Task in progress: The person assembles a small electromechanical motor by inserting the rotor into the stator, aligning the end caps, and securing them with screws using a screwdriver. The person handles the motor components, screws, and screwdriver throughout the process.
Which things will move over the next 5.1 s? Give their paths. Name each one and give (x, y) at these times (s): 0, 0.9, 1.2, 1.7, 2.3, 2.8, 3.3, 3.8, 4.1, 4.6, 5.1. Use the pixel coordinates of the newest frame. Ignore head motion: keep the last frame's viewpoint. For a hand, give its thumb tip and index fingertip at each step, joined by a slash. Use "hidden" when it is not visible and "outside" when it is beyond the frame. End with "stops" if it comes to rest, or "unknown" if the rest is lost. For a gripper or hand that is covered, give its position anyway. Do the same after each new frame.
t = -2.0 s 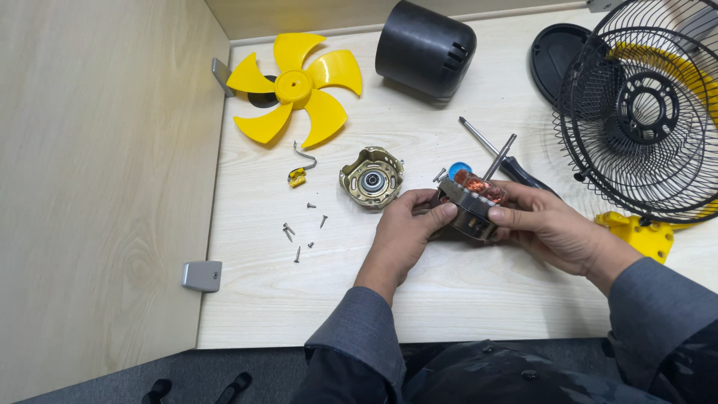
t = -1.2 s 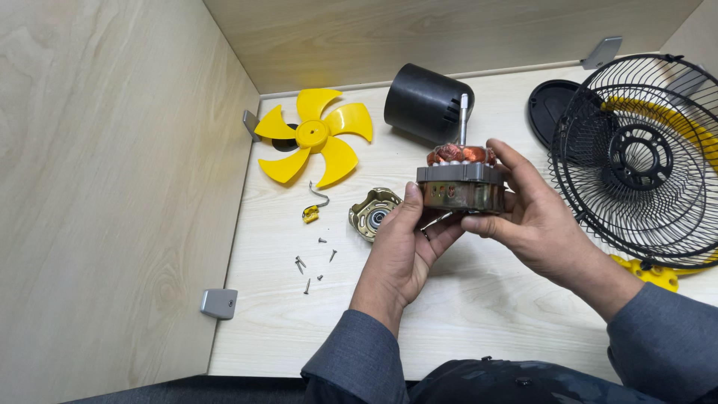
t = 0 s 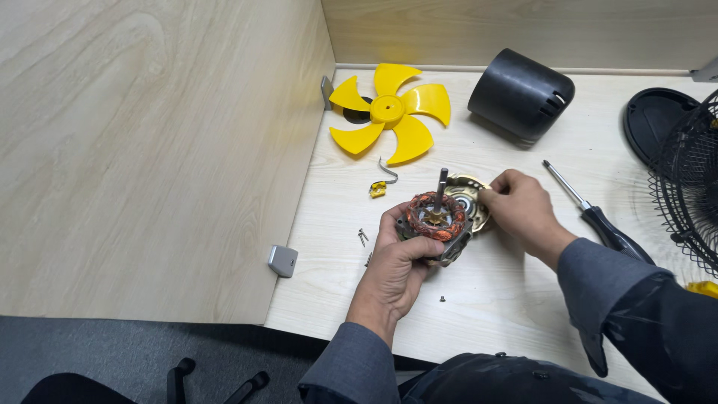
motor body with copper coils and shaft: (435, 226) (485, 218) (486, 218) (484, 219) (486, 225) (482, 227) (482, 230) (479, 230) (480, 228) (485, 226) (493, 225)
brass motor end cap: (464, 203) (527, 195) (524, 188) (520, 187) (534, 194) (534, 204) (532, 205) (526, 209) (524, 214) (514, 215) (516, 211)
left hand: (440, 247)/(413, 203) (491, 238)/(469, 194) (492, 239)/(468, 195) (491, 240)/(467, 196) (493, 248)/(473, 199) (490, 247)/(472, 200) (484, 247)/(473, 201) (483, 247)/(475, 201) (485, 248)/(475, 202) (491, 249)/(477, 201) (497, 236)/(480, 194)
right hand: (485, 195)/(492, 197) (521, 225)/(545, 194) (526, 226)/(536, 205) (521, 209)/(548, 187) (522, 224)/(560, 173) (526, 240)/(557, 186) (528, 240)/(550, 182) (521, 247)/(537, 180) (513, 249)/(536, 180) (504, 249)/(531, 177) (513, 238)/(546, 178)

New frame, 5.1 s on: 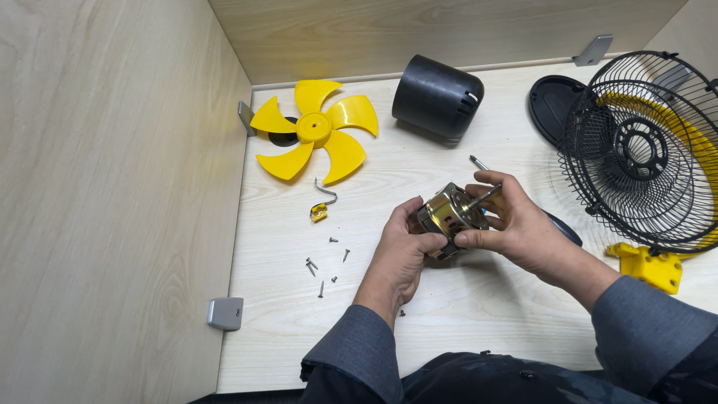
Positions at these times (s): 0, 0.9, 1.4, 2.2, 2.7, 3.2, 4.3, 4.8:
motor body with copper coils and shaft: (439, 230) (438, 219) (441, 199) (446, 239) (444, 257) (341, 252) (395, 242) (396, 230)
brass motor end cap: (457, 212) (461, 204) (473, 191) (469, 248) (447, 257) (328, 250) (393, 235) (392, 230)
left hand: (443, 240)/(421, 200) (446, 225)/(417, 198) (451, 217)/(422, 176) (425, 254)/(423, 207) (441, 254)/(421, 233) (305, 248)/(324, 237) (380, 228)/(374, 229) (377, 223)/(380, 214)
right hand: (458, 241)/(477, 176) (471, 226)/(491, 170) (470, 233)/(501, 152) (490, 237)/(463, 219) (457, 243)/(442, 234) (455, 246)/(456, 208) (445, 224)/(445, 221) (455, 214)/(454, 211)

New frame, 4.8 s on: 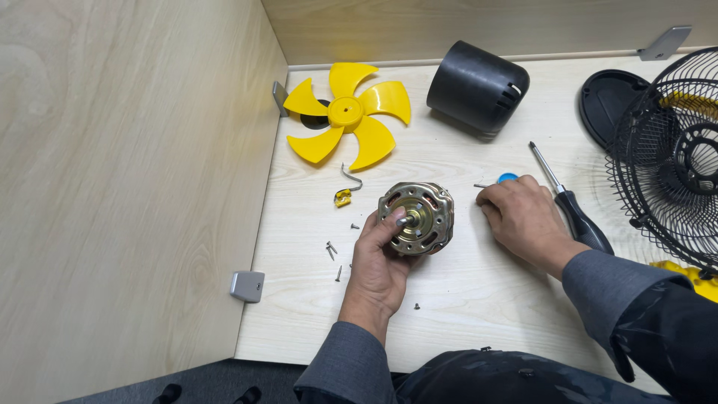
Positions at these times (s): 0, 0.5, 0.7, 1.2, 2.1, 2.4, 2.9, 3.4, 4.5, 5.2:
motor body with copper coils and shaft: (418, 219) (431, 230) (431, 230) (428, 235) (424, 237) (422, 233) (424, 236) (421, 235) (413, 223) (412, 223)
brass motor end cap: (414, 219) (433, 229) (432, 229) (431, 234) (425, 237) (427, 234) (432, 235) (437, 235) (424, 218) (430, 217)
long silver screw: (480, 186) (480, 186) (480, 186) (480, 186) (485, 185) (463, 180) (416, 205) (412, 209) hidden hidden
left hand: (399, 210)/(404, 201) (425, 225)/(403, 210) (427, 230)/(401, 209) (426, 237)/(399, 213) (418, 237)/(397, 219) (420, 236)/(394, 218) (432, 236)/(400, 217) (440, 237)/(402, 216) (450, 237)/(379, 213) (448, 235)/(381, 207)
right hand: (482, 209)/(482, 205) (469, 206)/(470, 201) (465, 209)/(467, 205) (464, 216)/(469, 209) (491, 192)/(495, 184) (468, 185)/(473, 183) (421, 200)/(429, 199) (422, 206)/(427, 203) (432, 244)/(427, 230) (428, 246)/(419, 228)

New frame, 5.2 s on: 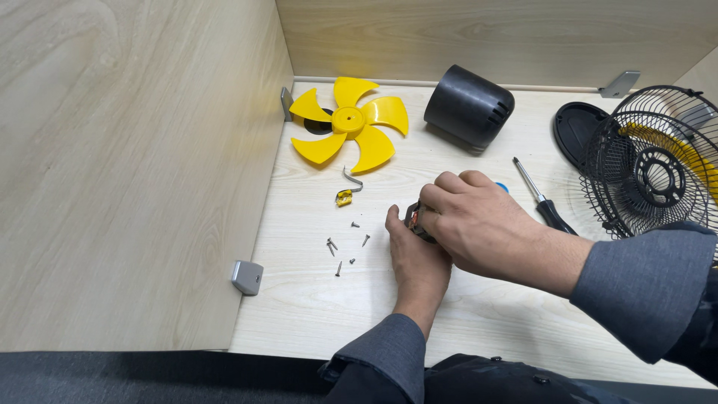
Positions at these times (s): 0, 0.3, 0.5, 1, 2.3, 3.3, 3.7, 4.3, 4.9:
motor body with copper coils and shaft: (420, 221) (428, 217) (428, 218) (431, 219) (409, 231) (422, 227) (421, 224) (413, 218) (403, 213)
brass motor end cap: (437, 215) (440, 215) (439, 214) (451, 217) (408, 223) (424, 213) (423, 210) (415, 205) (403, 199)
long silver screw: hidden hidden hidden hidden hidden (447, 231) (441, 234) (438, 224) (429, 218)
left hand: (454, 232)/(389, 206) (468, 231)/(397, 204) (469, 233)/(398, 203) (462, 229)/(393, 212) (404, 235)/(384, 228) (428, 220)/(389, 228) (428, 219)/(390, 226) (421, 210)/(387, 221) (405, 206)/(387, 224)
right hand: (439, 237)/(430, 222) (463, 229)/(452, 218) (461, 228)/(451, 219) (497, 183)/(495, 178) (443, 256)/(445, 249) (454, 238)/(452, 231) (449, 242)/(448, 236) (450, 249)/(436, 221) (428, 267)/(429, 215)

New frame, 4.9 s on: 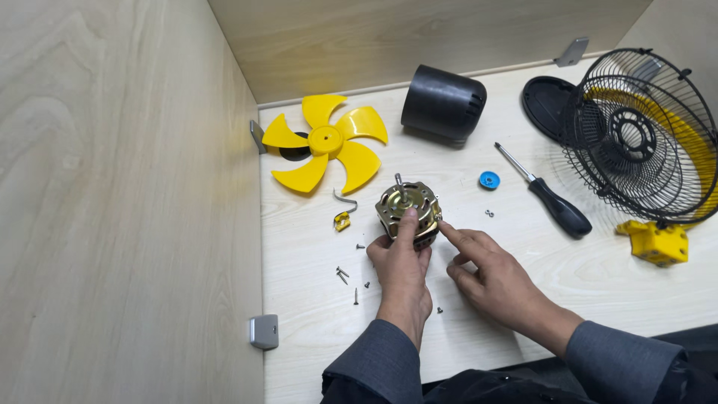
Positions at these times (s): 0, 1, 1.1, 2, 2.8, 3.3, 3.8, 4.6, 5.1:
motor body with copper coils and shaft: (409, 221) (441, 230) (442, 227) (437, 207) (436, 197) (442, 194) (443, 198) (453, 198) (459, 193)
brass motor end cap: (406, 206) (432, 215) (434, 212) (431, 187) (422, 187) (426, 188) (420, 184) hidden hidden
small silver nut: (489, 213) (489, 213) (489, 213) (489, 213) (489, 213) (488, 207) (487, 200) (456, 193) hidden
left hand: (413, 215)/(394, 234) (431, 215)/(422, 235) (436, 213)/(423, 236) (450, 231)/(416, 185) (457, 222)/(416, 202) (445, 215)/(432, 209) (448, 215)/(432, 181) (461, 219)/(454, 173) (460, 211)/(455, 175)
right hand: (448, 271)/(437, 218) (460, 243)/(453, 206) (464, 240)/(453, 206) (466, 210)/(450, 195) (509, 204)/(498, 200) (488, 213)/(488, 209) (494, 204)/(483, 208) (462, 196)/(459, 195) (460, 190)/(458, 191)

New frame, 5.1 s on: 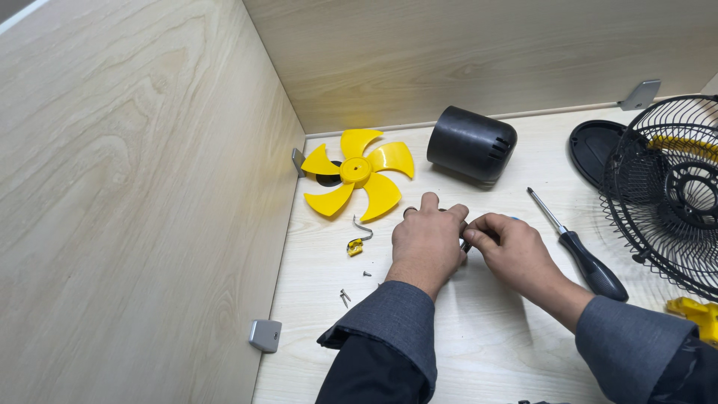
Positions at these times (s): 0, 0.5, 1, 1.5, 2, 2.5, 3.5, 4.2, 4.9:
right hand: (467, 234)/(470, 234) (462, 232)/(472, 241) (461, 232)/(473, 244) (467, 227)/(469, 238) (502, 255)/(480, 232) (503, 271)/(461, 231) (503, 279)/(460, 227) (498, 277)/(463, 224) (493, 273)/(465, 223)

